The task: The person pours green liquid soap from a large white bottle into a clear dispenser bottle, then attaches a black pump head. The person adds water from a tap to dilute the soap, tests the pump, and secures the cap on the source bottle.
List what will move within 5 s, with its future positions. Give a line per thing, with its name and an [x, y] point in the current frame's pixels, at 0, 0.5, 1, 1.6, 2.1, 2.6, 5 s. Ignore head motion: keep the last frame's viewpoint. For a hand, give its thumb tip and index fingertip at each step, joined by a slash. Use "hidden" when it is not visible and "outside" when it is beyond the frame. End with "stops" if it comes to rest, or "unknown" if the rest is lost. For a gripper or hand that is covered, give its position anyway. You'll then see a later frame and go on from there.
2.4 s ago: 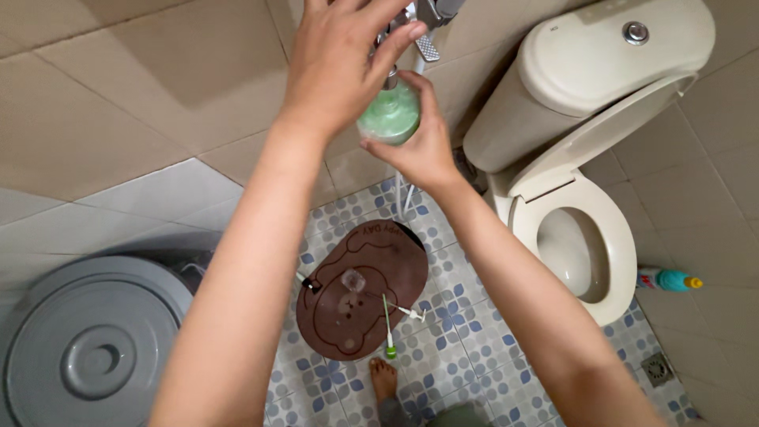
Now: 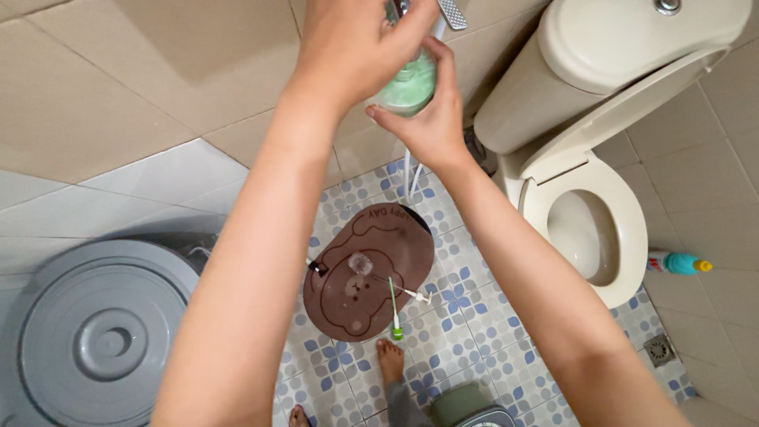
clear dispenser bottle with green soap: [407, 83] [397, 121] [352, 212] [327, 242] [384, 221] [420, 164] [407, 145]
left hand: [429, 1]/[414, 1] [367, 152]/[322, 90] [369, 246]/[320, 188] [344, 269]/[309, 224] [395, 260]/[364, 193] [409, 126]/[408, 84] [389, 120]/[374, 95]
right hand: [370, 109]/[421, 36] [370, 155]/[415, 83] [325, 255]/[379, 163] [319, 277]/[340, 217] [367, 252]/[399, 193] [399, 191]/[447, 132] [383, 177]/[436, 107]

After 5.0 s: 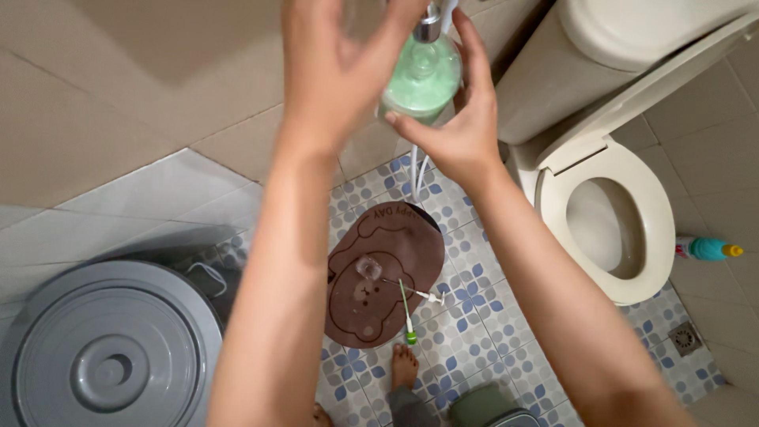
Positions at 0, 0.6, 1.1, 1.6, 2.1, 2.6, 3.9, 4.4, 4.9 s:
clear dispenser bottle with green soap: [421, 77] [368, 224] [322, 313] [322, 319] [329, 326] [331, 325] [318, 327] stops
black pump head: hidden [323, 266] [323, 266] [323, 280] [334, 277] [374, 320] [316, 306] [319, 300] [323, 303]
left hand: [397, 18]/outside [387, 247]/[350, 203] [340, 321]/[313, 298] [333, 327]/[313, 307] [340, 335]/[319, 315] [342, 337]/[320, 316] [330, 343]/[313, 311] [328, 347]/[311, 309] [331, 350]/[311, 312]
right hand: [390, 122]/[460, 21] [354, 264]/[395, 180] [344, 312]/[339, 275] [321, 289]/[328, 275] [331, 289]/[334, 276] [372, 334]/[366, 320] [316, 332]/[306, 307] [312, 328]/[311, 317] [313, 334]/[316, 321]

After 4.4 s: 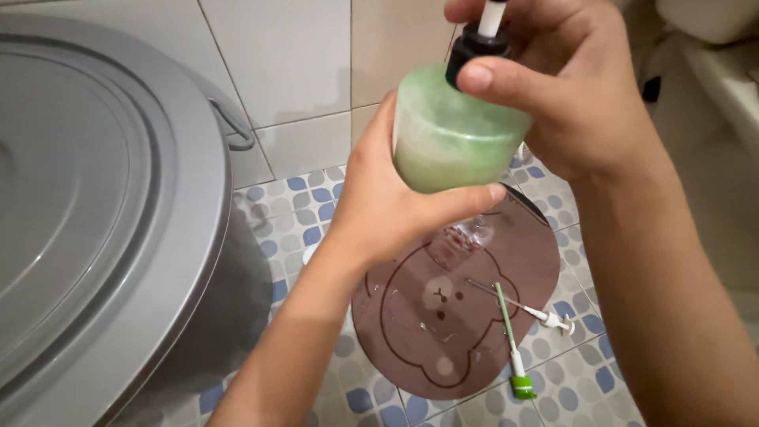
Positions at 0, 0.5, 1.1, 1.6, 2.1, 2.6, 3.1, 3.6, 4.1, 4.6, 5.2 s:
clear dispenser bottle with green soap: [457, 133] [472, 121] [477, 121] [469, 126] [466, 125] [443, 146] [449, 201] [470, 175] [474, 188] [477, 186] [478, 205]
black pump head: [483, 43] [514, 19] [503, 32] [490, 36] [488, 37] [387, 63] [391, 189] [536, 124] [527, 178] [482, 129] [514, 144]
left hand: [496, 194]/[447, 81] [515, 192]/[458, 65] [520, 191]/[464, 70] [512, 189]/[453, 75] [510, 184]/[445, 85] [410, 143]/[457, 127] [412, 182]/[474, 182] [490, 224]/[448, 125] [482, 250]/[462, 126] [500, 239]/[435, 151] [500, 257]/[456, 147]
right hand: [477, 74]/[481, 34] [497, 60]/[517, 7] [522, 36]/outside [527, 43]/outside [525, 46]/outside [458, 220]/[505, 71] [462, 256]/[487, 142] [499, 236]/[489, 134] [520, 183]/[446, 167] [457, 208]/[514, 115] [484, 183]/[510, 156]

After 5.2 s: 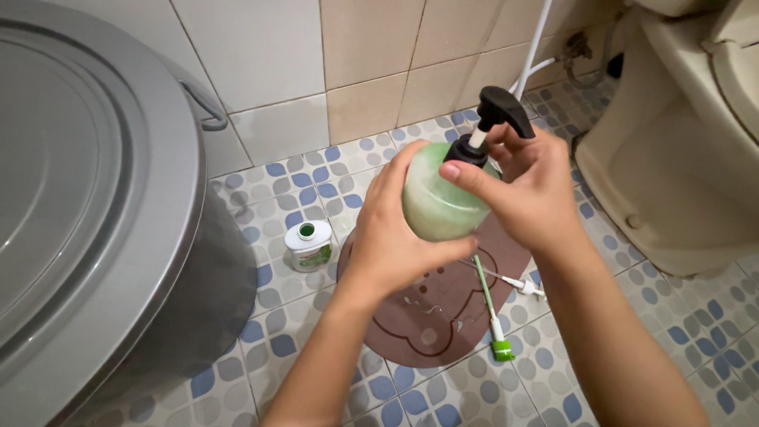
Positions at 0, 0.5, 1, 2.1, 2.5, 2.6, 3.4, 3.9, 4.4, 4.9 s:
clear dispenser bottle with green soap: [448, 193] [468, 221] [464, 193] [465, 192] [465, 194] [465, 191] [486, 122] outside outside outside
black pump head: [479, 135] [490, 131] [502, 130] [503, 126] [532, 103] [539, 92] outside outside hidden hidden
left hand: [472, 241]/[425, 139] [498, 253]/[460, 162] [485, 240]/[440, 136] [494, 245]/[437, 133] [488, 245]/[437, 134] [487, 242]/[437, 132] [507, 163]/[455, 60] outside outside outside
right hand: [453, 172]/[475, 146] [465, 164]/[466, 154] [468, 170]/[499, 106] [481, 161]/[597, 6] [503, 130]/outside [507, 121]/outside outside outside unknown

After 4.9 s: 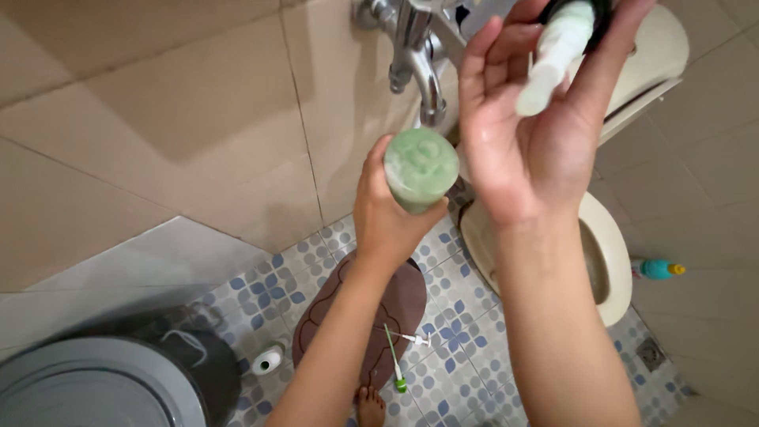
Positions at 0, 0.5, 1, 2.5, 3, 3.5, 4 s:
clear dispenser bottle with green soap: [420, 168] [413, 152] [416, 152] [410, 148] [408, 147] [407, 146] [407, 152]
black pump head: [574, 21] [549, 13] [581, 15] [539, 29] [545, 26] [542, 29] [531, 33]
chrome tap handle with blue cap: [414, 18] [414, 18] [438, 22] [425, 18] [435, 22] [437, 24] [432, 28]
left hand: [443, 197]/[389, 133] [435, 182]/[384, 118] [438, 179]/[386, 115] [433, 177]/[379, 112] [431, 176]/[377, 113] [429, 174]/[375, 112] [429, 181]/[376, 119]
right hand: [615, 42]/[547, 54] [623, 8]/[554, 18] outside [598, 7]/[527, 29] outside/[541, 8] outside/[539, 10] [599, 24]/[535, 47]

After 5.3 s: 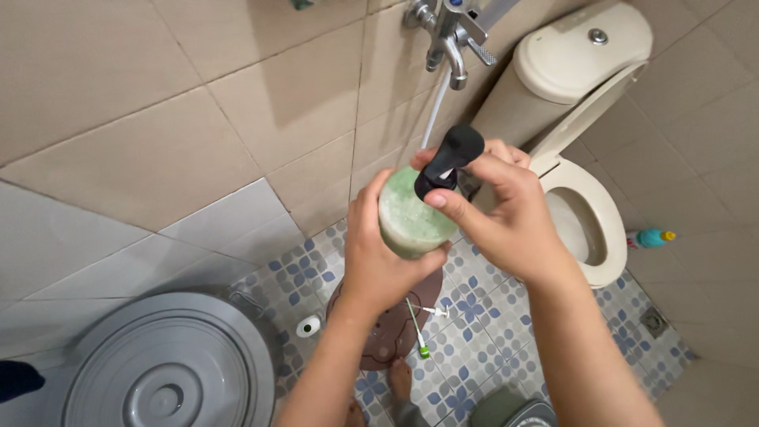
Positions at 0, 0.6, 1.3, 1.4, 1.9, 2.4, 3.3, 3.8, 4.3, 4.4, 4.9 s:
clear dispenser bottle with green soap: [415, 215] [416, 231] [417, 225] [420, 225] [431, 229] [429, 226] [439, 216] [457, 227] [443, 204] [438, 207] [450, 238]
black pump head: [444, 170] [447, 198] [440, 193] [440, 196] [454, 197] [459, 196] [470, 180] [467, 179] [462, 169] [453, 174] [485, 212]
left hand: [444, 247]/[390, 170] [445, 270]/[392, 175] [447, 263]/[388, 170] [449, 265]/[391, 171] [456, 265]/[405, 179] [449, 262]/[410, 176] [461, 251]/[419, 171] [475, 278]/[451, 172] [469, 241]/[418, 161] [465, 248]/[421, 164] [462, 281]/[442, 190]
right hand: [429, 203]/[427, 166] [404, 239]/[421, 165] [444, 227]/[431, 178] [429, 235]/[430, 182] [436, 232]/[430, 191] [441, 231]/[436, 193] [459, 207]/[456, 166] [516, 187]/[459, 172] [486, 240]/[458, 215] [487, 229]/[487, 192] [447, 229]/[466, 211]

